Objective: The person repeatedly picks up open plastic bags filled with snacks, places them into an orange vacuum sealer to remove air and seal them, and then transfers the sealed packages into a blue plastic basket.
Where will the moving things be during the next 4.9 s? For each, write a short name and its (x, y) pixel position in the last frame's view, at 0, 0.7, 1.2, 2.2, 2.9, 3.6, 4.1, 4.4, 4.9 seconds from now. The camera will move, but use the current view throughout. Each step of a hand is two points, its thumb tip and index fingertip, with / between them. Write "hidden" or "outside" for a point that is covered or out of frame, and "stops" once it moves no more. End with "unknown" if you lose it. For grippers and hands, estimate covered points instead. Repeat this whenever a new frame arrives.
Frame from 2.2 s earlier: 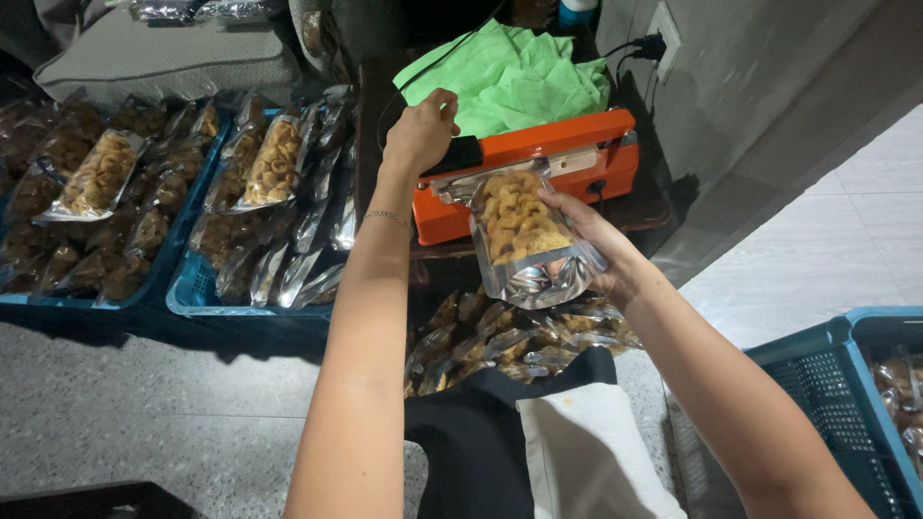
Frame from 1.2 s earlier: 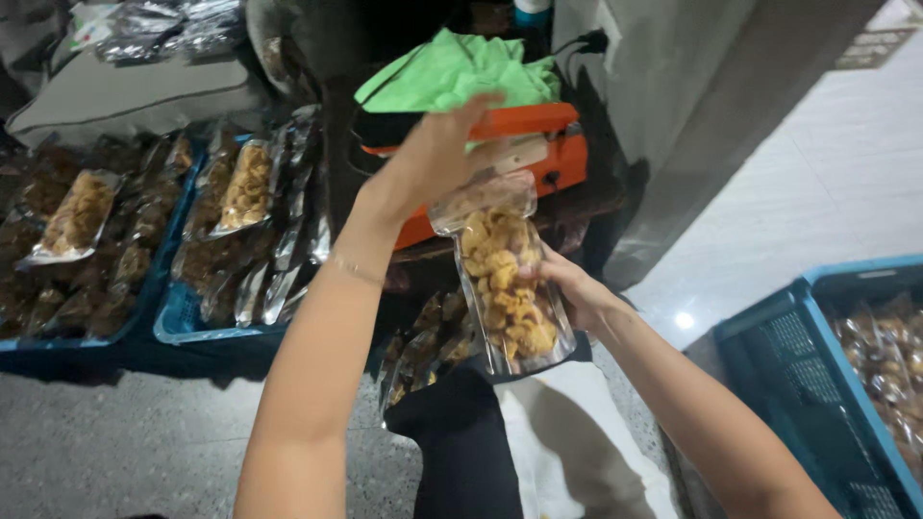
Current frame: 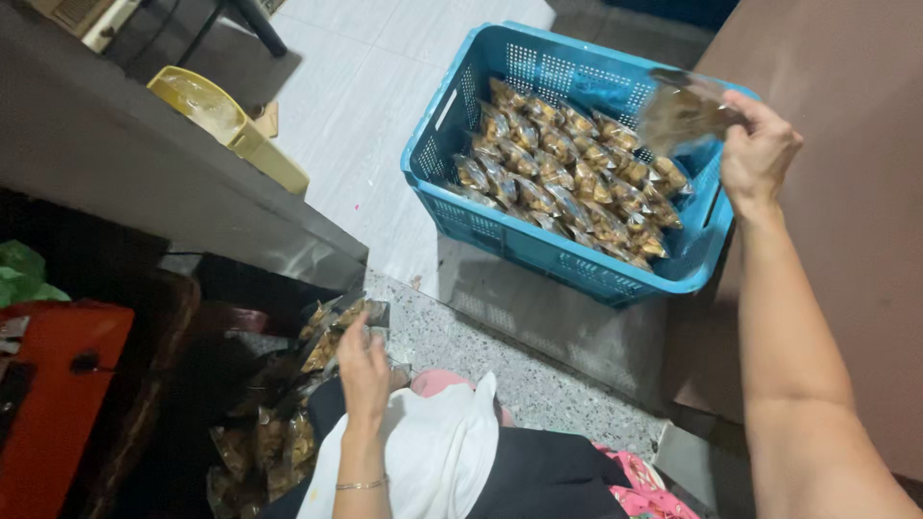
clear pouch of golden snacks: (684, 115) (647, 131) (592, 123) hidden hidden hidden hidden hidden hidden
clear pouch of golden snacks: (361, 313) (361, 313) (361, 313) (362, 295) (209, 510) outside outside outside outside
left hand: (378, 339)/(366, 311) (352, 339)/(331, 318) (339, 341)/(315, 323) (282, 380)/(259, 367) outside outside outside outside outside
right hand: (743, 129)/(732, 93) (665, 126)/(667, 118) (606, 110)/(622, 69) (339, 284)/(331, 281) outside/(147, 492) outside outside outside outside

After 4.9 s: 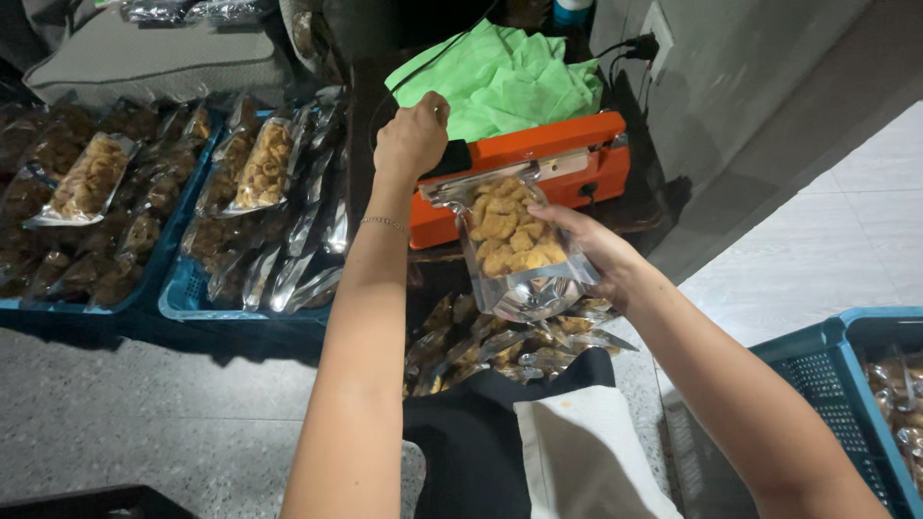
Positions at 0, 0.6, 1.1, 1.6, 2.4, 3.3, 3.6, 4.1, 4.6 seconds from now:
clear pouch of golden snacks: (516, 241) (515, 242) (515, 242) (515, 242) (582, 303) outside outside outside outside
orange sealer lever with black grip: (513, 144) (511, 149) (511, 149) (512, 150) (512, 125) stops
left hand: (440, 116)/(441, 111) (440, 115)/(444, 110) (439, 116)/(444, 110) (438, 118)/(444, 113) (566, 199)/(550, 156) (786, 373)/(803, 346) (731, 357)/(739, 336) (720, 350)/(722, 326) (711, 349)/(712, 319)
right hand: (533, 210)/(507, 222) (533, 210)/(514, 224) (534, 213)/(518, 228) (533, 214)/(520, 229) (602, 313)/(587, 254) outside outside outside outside

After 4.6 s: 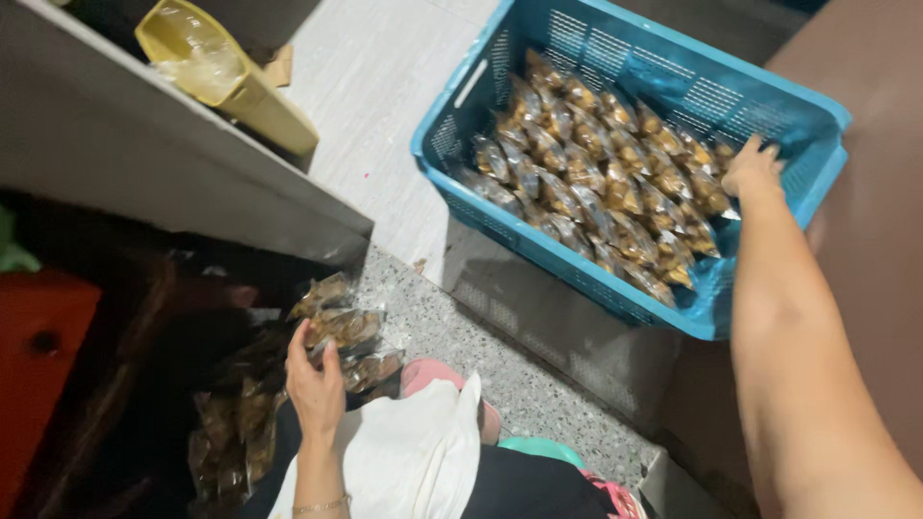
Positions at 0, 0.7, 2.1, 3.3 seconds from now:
clear pouch of golden snacks: (350, 326) (350, 326) (172, 518) outside
left hand: (331, 344)/(306, 321) (248, 393)/(230, 387) outside outside
right hand: (729, 176)/(765, 126) (365, 328)/(338, 310) outside outside

